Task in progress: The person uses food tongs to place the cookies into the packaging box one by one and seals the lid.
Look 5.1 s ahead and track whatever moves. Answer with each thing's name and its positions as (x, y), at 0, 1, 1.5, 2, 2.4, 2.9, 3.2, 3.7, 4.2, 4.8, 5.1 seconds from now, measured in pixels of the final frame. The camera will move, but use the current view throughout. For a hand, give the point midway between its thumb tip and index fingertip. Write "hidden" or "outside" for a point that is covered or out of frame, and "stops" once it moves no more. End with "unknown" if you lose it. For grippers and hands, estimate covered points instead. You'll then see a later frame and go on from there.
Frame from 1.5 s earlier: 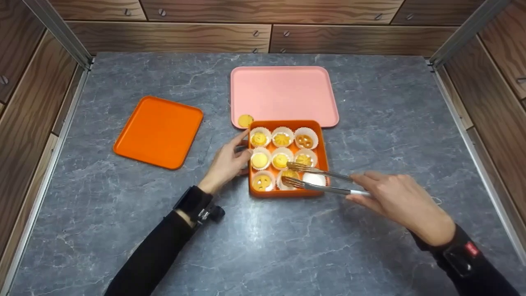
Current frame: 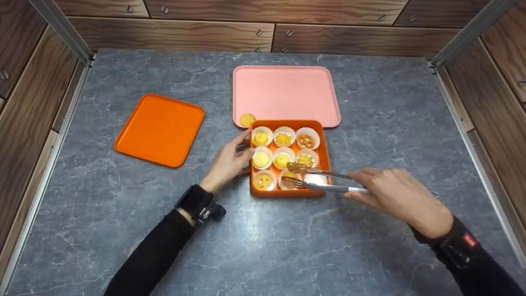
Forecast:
metal food tongs: (349, 183) (335, 137) (312, 121) (297, 112) (294, 110) (305, 105) (306, 108) (306, 112) (315, 110) (337, 127) (347, 140)
round flat yellow cookie: (247, 120) (247, 120) (247, 120) (247, 120) (246, 121) (259, 106) (262, 104) (264, 103) (269, 99) (286, 109) (293, 121)
right hand: (353, 190) (340, 147) (319, 136) (304, 125) (300, 123) (310, 118) (311, 120) (310, 123) (318, 122) (340, 136) (351, 150)

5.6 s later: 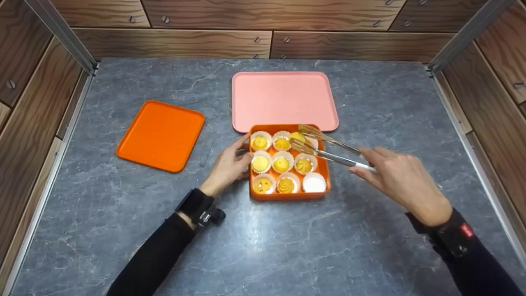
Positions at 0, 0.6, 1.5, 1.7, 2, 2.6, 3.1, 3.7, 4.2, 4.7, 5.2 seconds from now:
metal food tongs: (358, 159) (375, 170) (382, 183) (382, 183) (380, 182) (377, 179) (374, 179) (375, 178) (371, 177) (371, 175) (375, 134)
round flat yellow cookie: (298, 139) (310, 156) (314, 179) (313, 180) (313, 180) (313, 181) (312, 181) (312, 180) (310, 180) (309, 185) (309, 185)
right hand: (361, 169) (377, 179) (380, 190) (379, 191) (380, 191) (379, 191) (374, 191) (376, 190) (371, 188) (370, 184) (375, 142)

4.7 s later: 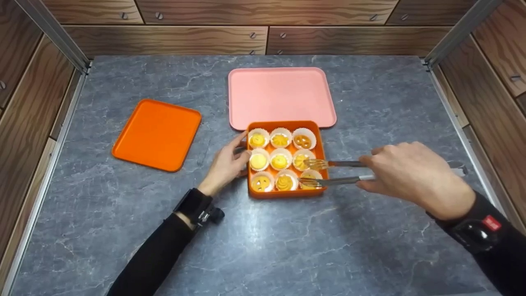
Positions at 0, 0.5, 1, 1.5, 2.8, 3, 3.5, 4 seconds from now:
metal food tongs: (370, 171) (373, 129) (379, 121) (383, 122) (378, 136) stops
left hand: (257, 145) (258, 145) (258, 145) (257, 145) (257, 145) (258, 144) (258, 147) (208, 128)
right hand: (368, 179) (373, 137) (380, 125) (385, 128) (382, 146) (383, 148) (379, 140) (359, 132)

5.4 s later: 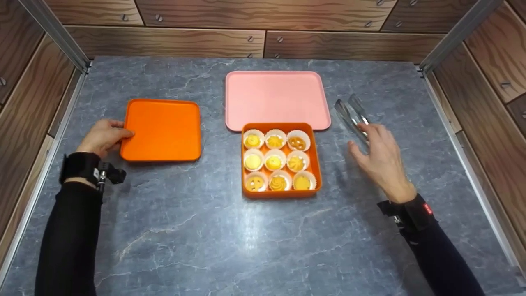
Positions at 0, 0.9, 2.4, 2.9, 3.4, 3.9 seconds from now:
orange square box lid: (162, 131) (206, 84) (287, 135) (284, 145) (281, 152) (281, 156)
left hand: (145, 135) (192, 103) (247, 123) (254, 135) (253, 142) (253, 144)
right hand: (360, 139) (344, 141) (325, 133) (320, 146) stops

